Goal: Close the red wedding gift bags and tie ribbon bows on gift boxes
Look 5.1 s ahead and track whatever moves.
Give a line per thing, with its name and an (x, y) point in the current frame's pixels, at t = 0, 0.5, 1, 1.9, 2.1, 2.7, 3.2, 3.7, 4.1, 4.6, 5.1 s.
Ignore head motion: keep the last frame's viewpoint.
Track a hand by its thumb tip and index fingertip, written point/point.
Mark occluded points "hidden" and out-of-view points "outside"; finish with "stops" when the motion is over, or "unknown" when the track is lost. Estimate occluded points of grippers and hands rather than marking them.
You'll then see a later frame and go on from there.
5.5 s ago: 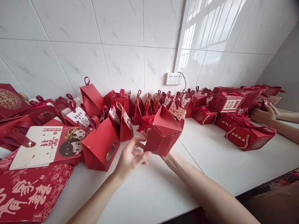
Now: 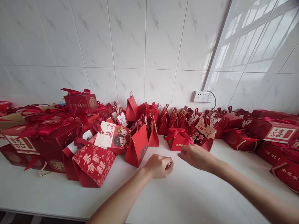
plain red gift bag with clear window: (137, 146) (142, 143) (145, 143) (165, 162) (165, 162) (167, 165) stops
left hand: (170, 163)/(171, 166) (147, 132)/(147, 126) (145, 132)/(145, 127) (166, 144)/(172, 141) (167, 144)/(172, 140) (169, 145)/(174, 143) (169, 145)/(174, 143) (169, 145)/(175, 142) (169, 145)/(172, 140) (169, 145)/(169, 140) (169, 146)/(170, 146)
right hand: (180, 152)/(188, 158) (166, 153)/(167, 159) (172, 151)/(171, 154) (177, 150)/(174, 144) (176, 149)/(173, 144) (178, 147)/(179, 147) stops

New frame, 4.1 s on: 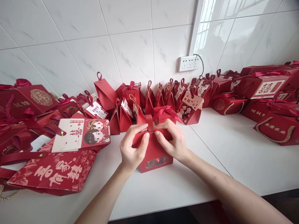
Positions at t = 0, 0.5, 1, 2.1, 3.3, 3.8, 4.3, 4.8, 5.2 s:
left hand: (146, 132)/(148, 125) (146, 132)/(145, 127) (146, 134)/(148, 133) (146, 133)/(146, 133) stops

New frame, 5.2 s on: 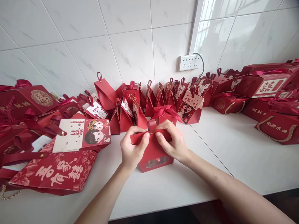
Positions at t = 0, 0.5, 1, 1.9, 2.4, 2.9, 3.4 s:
plain red gift bag with clear window: (154, 149) (153, 149) (153, 149) (155, 149) (155, 149) (155, 149) (159, 128)
left hand: (146, 132)/(145, 133) (148, 133)/(146, 134) (149, 133)/(146, 134) (149, 133)/(147, 134) (149, 132)/(147, 136) (149, 132)/(147, 135) (146, 131)/(143, 122)
right hand: (157, 132)/(156, 134) (157, 131)/(157, 134) (157, 131)/(157, 133) (157, 132)/(158, 134) (159, 131)/(159, 135) (160, 133)/(158, 131) (171, 115)/(171, 117)

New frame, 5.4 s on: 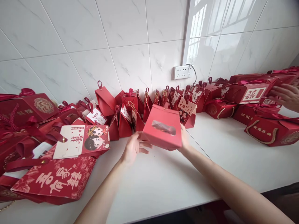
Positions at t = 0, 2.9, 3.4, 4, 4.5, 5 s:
plain red gift bag with clear window: (163, 127) (151, 137) (151, 137) (155, 147) stops
right hand: (167, 123)/(168, 125) (160, 133)/(161, 133) (161, 132)/(163, 133) (162, 134)/(161, 136) (162, 136)/(167, 139) (163, 135)/(166, 139)

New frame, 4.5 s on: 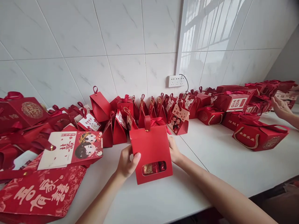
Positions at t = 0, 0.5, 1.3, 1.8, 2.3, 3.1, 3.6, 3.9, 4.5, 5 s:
plain red gift bag with clear window: (151, 154) (151, 154) (148, 154) (147, 149) (148, 153) (151, 155) (149, 155) (149, 154) (151, 155) (152, 155)
right hand: (157, 142)/(162, 146) (158, 142)/(161, 145) (153, 139)/(151, 139) (155, 139)/(156, 141) (156, 140)/(156, 141) (156, 142)/(159, 144) (155, 143)/(153, 140) (156, 141)/(155, 141) (157, 142)/(161, 147) (157, 144)/(163, 148)

